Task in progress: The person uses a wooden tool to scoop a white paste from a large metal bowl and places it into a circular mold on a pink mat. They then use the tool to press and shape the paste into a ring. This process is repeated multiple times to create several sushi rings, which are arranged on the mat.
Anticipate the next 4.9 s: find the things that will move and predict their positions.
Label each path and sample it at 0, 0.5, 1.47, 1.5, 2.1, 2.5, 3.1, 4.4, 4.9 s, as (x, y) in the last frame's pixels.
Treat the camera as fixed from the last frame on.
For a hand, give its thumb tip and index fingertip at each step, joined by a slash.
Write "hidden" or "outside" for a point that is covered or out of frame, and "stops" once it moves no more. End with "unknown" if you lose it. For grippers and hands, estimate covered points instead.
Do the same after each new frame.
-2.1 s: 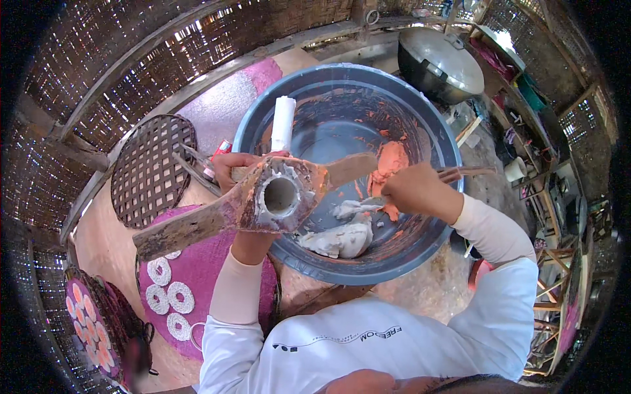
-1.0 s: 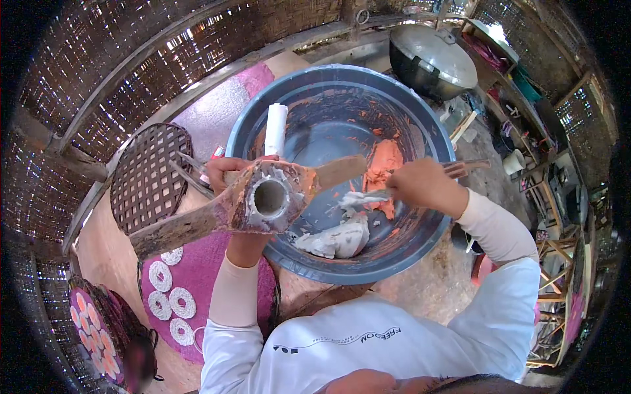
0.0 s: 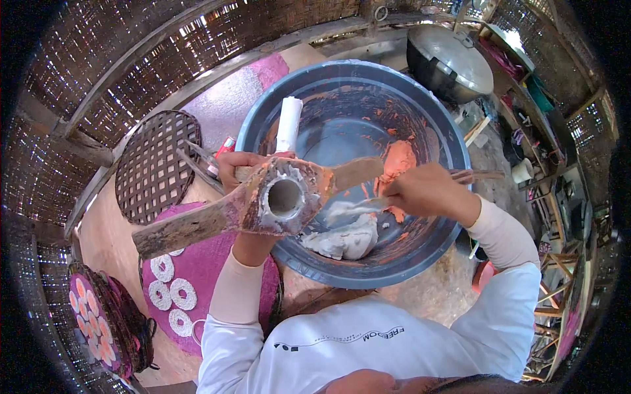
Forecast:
wooden dough press with brass barrel: (283, 197) (282, 199) (310, 189) (314, 191) (326, 162) (343, 174) (104, 229) (185, 381) (217, 366)
wooden plunger with white piston: (285, 150) (288, 150) (298, 144) (303, 146) (308, 141) (313, 136) (224, 165) outside (215, 370)
wood-handled spatula with white paste: (399, 198) (393, 214) (493, 267) (490, 260) (501, 315) (458, 279) (449, 236) (423, 243) (423, 243)
left hand: (303, 181)/(277, 162) (305, 182)/(281, 162) (329, 188)/(319, 167) (336, 193)/(328, 172) (360, 177)/(347, 149) (367, 170)/(346, 155) (144, 213)/(115, 188) (212, 383)/(186, 372) (239, 371)/(222, 360)
right hand: (394, 203)/(397, 199) (373, 231)/(373, 229) (470, 237)/(464, 221) (466, 231)/(462, 217) (481, 281)/(482, 262) (437, 257)/(443, 234) (416, 228)/(419, 223) outside/(156, 371) (235, 384)/(188, 354)

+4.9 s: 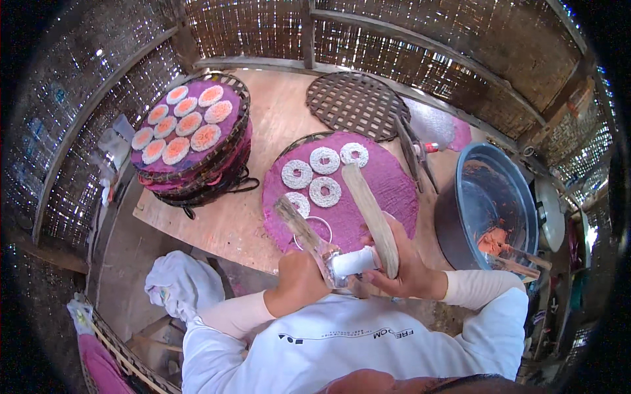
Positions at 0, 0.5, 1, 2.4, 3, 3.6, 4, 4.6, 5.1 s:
wooden dough press with brass barrel: (323, 258) (333, 253) (320, 228) (305, 229) (301, 223) (315, 215) (258, 204) (260, 199) (348, 190)
wooden plunger with white piston: (380, 246) (384, 240) (345, 210) (326, 215) (311, 211) (339, 199) (252, 176) (258, 176) (380, 181)
thin white ring mold: (313, 234) (313, 234) (313, 234) (313, 234) (313, 234) (313, 234) (312, 235) (349, 218) (345, 217)
left hand: (347, 275)/(336, 257) (356, 268)/(342, 253) (348, 248)/(340, 209) (244, 182)/(254, 192) (230, 171)/(239, 189) (314, 230)/(311, 186) (281, 203)/(270, 186) (283, 200)/(270, 182) (348, 178)/(351, 141)
right hand: (366, 275)/(377, 215) (369, 270)/(379, 210) (357, 255)/(347, 190) (350, 228)/(368, 237) (332, 227)/(356, 234) (354, 222)/(358, 231) (313, 255)/(317, 213) (344, 234)/(360, 191) (391, 219)/(378, 220)

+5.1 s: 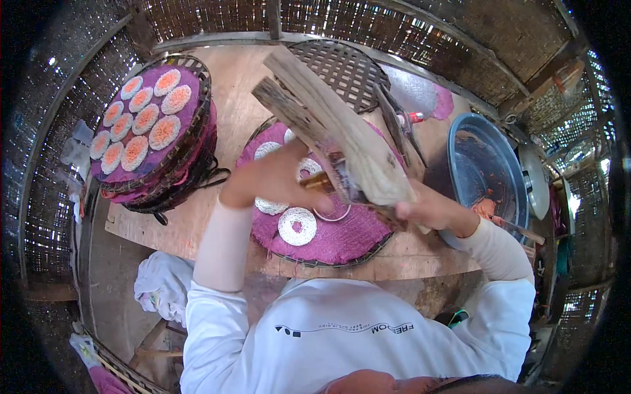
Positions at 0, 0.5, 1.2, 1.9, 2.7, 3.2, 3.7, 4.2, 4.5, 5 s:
wooden dough press with brass barrel: (338, 180) (334, 193) (344, 193) (340, 186) (354, 164) (303, 201) (358, 250) (455, 269) (516, 229) (479, 173)
wooden plunger with white piston: (373, 165) (348, 184) (359, 179) (352, 175) (373, 160) (327, 187) (444, 254) (554, 251) (544, 191) (494, 153)
left hand: (340, 171)/(340, 123) (268, 119)/(274, 139) (284, 127)/(284, 146) (285, 121)/(308, 118) (313, 200)/(323, 187) (360, 210)/(363, 181) (375, 257)/(387, 235) (453, 295)/(469, 266) (530, 215)/(532, 180) (492, 171)/(488, 154)
right hand: (390, 211)/(372, 208) (364, 194)/(375, 219) (377, 191)/(399, 208) (368, 190)/(381, 201) (385, 176)/(384, 191) (381, 217)/(406, 165) (443, 222)/(455, 187) (593, 255)/(593, 255) (545, 203)/(531, 199) (493, 239)/(492, 236)

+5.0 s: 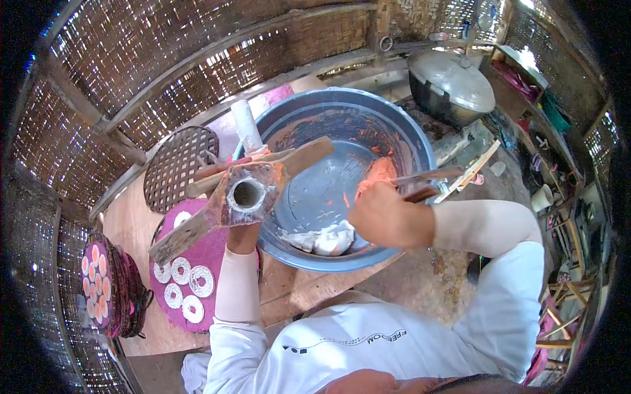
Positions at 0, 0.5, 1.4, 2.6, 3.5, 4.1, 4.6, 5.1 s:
wooden dough press with brass barrel: (246, 194) (252, 197) (271, 198) (286, 150) (187, 157) (108, 272) (125, 249) (156, 296)
wooden plunger with white piston: (256, 153) (256, 152) (267, 160) (267, 124) (212, 136) (172, 282) (205, 286) (151, 292)
wood-handled spatula with white paste: (396, 207) (397, 225) (381, 244) (401, 217) (377, 204) (365, 225) stops
left hand: (261, 176)/(255, 158) (256, 171)/(241, 162) (287, 193)/(280, 174) (306, 154)/(300, 146) (207, 152)/(186, 142) (124, 281)/(111, 267) (137, 255)/(132, 241) (173, 307)/(162, 285)
right hand: (370, 222)/(370, 218) (393, 229)/(397, 226) (356, 249)/(365, 248) (406, 227)/(408, 212) (377, 209)/(386, 206) (227, 265)/(219, 258) (211, 283)/(197, 271) (159, 318)/(139, 251)

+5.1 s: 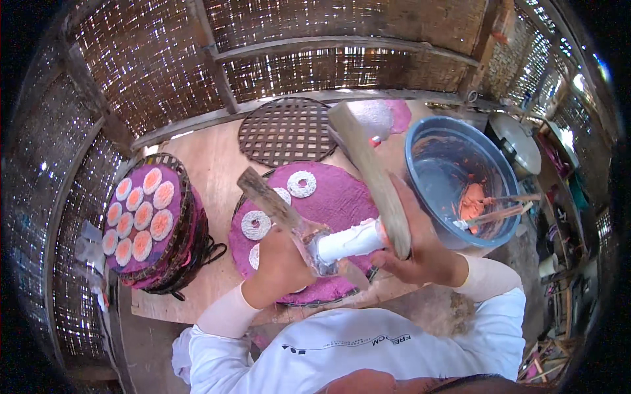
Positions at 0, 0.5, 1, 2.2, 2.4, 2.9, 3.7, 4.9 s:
wooden dough press with brass barrel: (310, 246) (320, 238) (313, 221) (335, 219) (307, 218) (239, 232) (216, 236) (183, 269)
wooden plunger with white piston: (386, 225) (351, 218) (338, 200) (360, 207) (338, 208) (233, 207) (197, 215) (167, 246)
thin white ring mold: (319, 245) (319, 245) (319, 245) (319, 245) (319, 245) (319, 248) (314, 211) (320, 202)
left hand: (342, 261)/(328, 233) (345, 252)/(331, 222) (226, 160)/(269, 133) (270, 183)/(304, 168) (327, 237)/(319, 197) (265, 229)/(245, 213) (234, 234)/(210, 221) (198, 261)/(179, 250)
right hand: (371, 263)/(390, 175) (360, 258)/(349, 208) (370, 214)/(358, 232) (371, 230)/(367, 237) (359, 223)/(347, 229) (324, 267)/(321, 227) (342, 183)/(351, 165) (376, 169)/(367, 172)

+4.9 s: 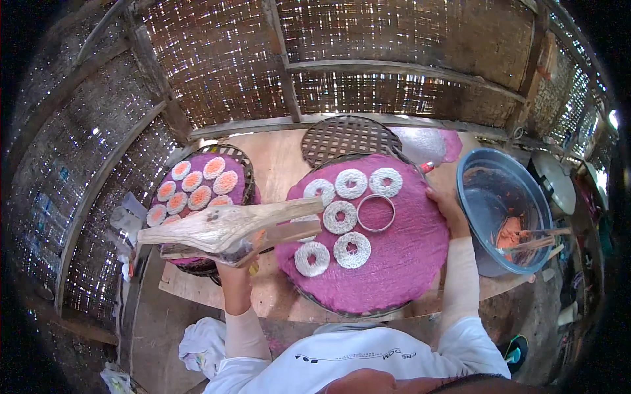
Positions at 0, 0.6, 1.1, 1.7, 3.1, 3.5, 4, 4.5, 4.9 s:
wooden dough press with brass barrel: (237, 251) (258, 245) (281, 245) (302, 243) (371, 241) (368, 243) (378, 245) (365, 242) (383, 245)
wooden plunger with white piston: (225, 227) (248, 219) (276, 218) (321, 223) (391, 229) (381, 236) (391, 234) (370, 233) (399, 233)
thin white ring mold: (376, 213) (374, 231) (366, 250) stops
round woven tray with pink mat: (361, 234) (355, 241) (358, 251) (348, 253) stops
left hand: (254, 246)/(235, 233) (276, 242)/(259, 227) (307, 242)/(287, 221) (324, 251)/(306, 225) (311, 180)/(335, 183) (311, 186)/(322, 199) (327, 193)/(333, 205) (306, 187)/(311, 203) (319, 200)/(347, 185)
right hand: (428, 190)/(419, 193) (425, 252)/(414, 248) (419, 274)/(411, 270) (426, 263)/(415, 268) (408, 238)/(401, 262) (394, 246)/(402, 263) (404, 238)/(418, 256) (380, 243)/(403, 261) (406, 239)/(420, 255)

